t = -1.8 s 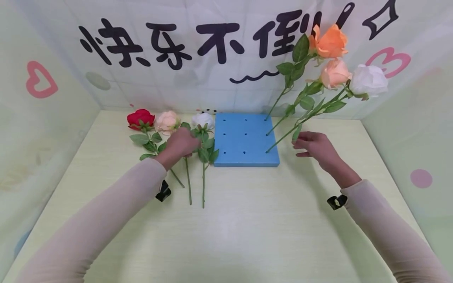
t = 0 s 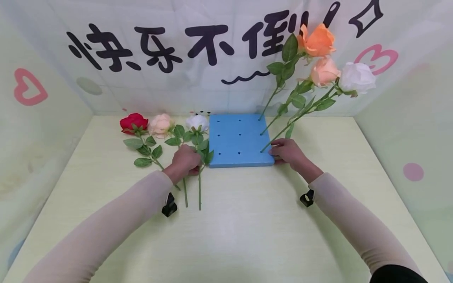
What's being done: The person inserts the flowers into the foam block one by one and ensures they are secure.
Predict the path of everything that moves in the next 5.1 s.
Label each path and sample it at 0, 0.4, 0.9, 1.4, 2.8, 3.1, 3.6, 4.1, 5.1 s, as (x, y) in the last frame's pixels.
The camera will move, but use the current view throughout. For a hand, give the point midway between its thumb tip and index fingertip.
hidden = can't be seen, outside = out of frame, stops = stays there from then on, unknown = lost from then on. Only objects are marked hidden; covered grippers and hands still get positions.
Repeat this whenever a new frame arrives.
white rose: (200, 145) (200, 145) (199, 139) (198, 131) (183, 94) (179, 88) (174, 85) (177, 87) (184, 88)
left hand: (188, 159) (192, 158) (189, 151) (187, 144) (183, 108) (182, 101) (181, 95) (183, 95) (186, 93)

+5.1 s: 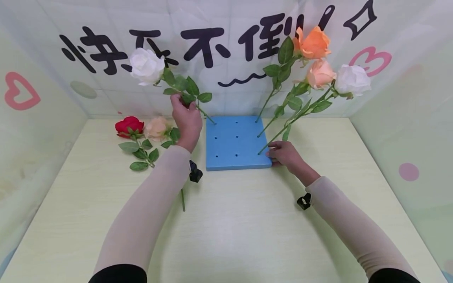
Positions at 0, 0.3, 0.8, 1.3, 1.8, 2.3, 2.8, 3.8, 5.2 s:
white rose: (180, 90) (182, 89) (191, 89) (193, 88) (195, 88) (193, 89) stops
left hand: (183, 96) (185, 95) (191, 98) (193, 97) (194, 97) (193, 98) (192, 100) (176, 118) (170, 153)

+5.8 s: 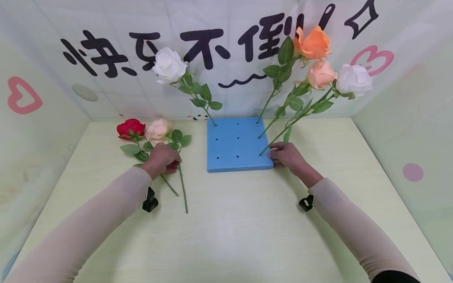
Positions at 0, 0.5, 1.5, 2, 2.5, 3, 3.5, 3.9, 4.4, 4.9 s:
pale pink rose: (177, 147) (178, 147) (170, 129) (164, 120) (159, 114) (150, 109) (160, 103) (169, 104) (176, 104) (182, 105)
left hand: (174, 160) (173, 159) (169, 139) (163, 130) (160, 123) (157, 117) (169, 113) (177, 112) (184, 113) (188, 114)

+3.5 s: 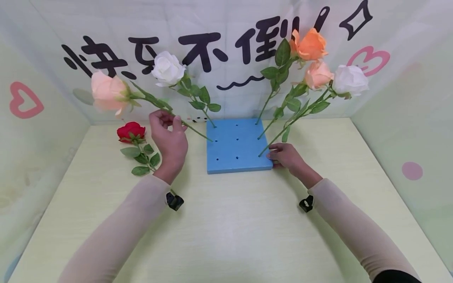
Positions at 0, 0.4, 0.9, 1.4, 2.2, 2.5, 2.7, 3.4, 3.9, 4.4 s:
pale pink rose: (159, 105) (168, 106) (175, 106) (182, 107) stops
left hand: (168, 115) (176, 114) (183, 115) (187, 116) (189, 115) (190, 116) (188, 118) (147, 123) (127, 133) (124, 143)

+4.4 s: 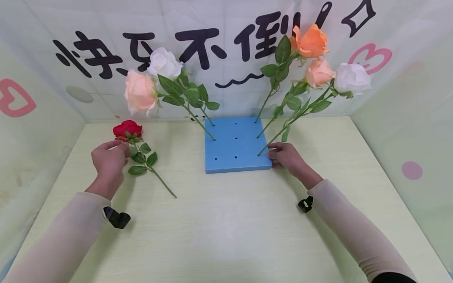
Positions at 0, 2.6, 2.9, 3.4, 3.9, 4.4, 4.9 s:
red rose: (140, 153) (135, 146) (132, 137) (122, 129) (110, 128) hidden hidden
left hand: (120, 142) (125, 141) (132, 134) (124, 128) (114, 128) (116, 132) (136, 136)

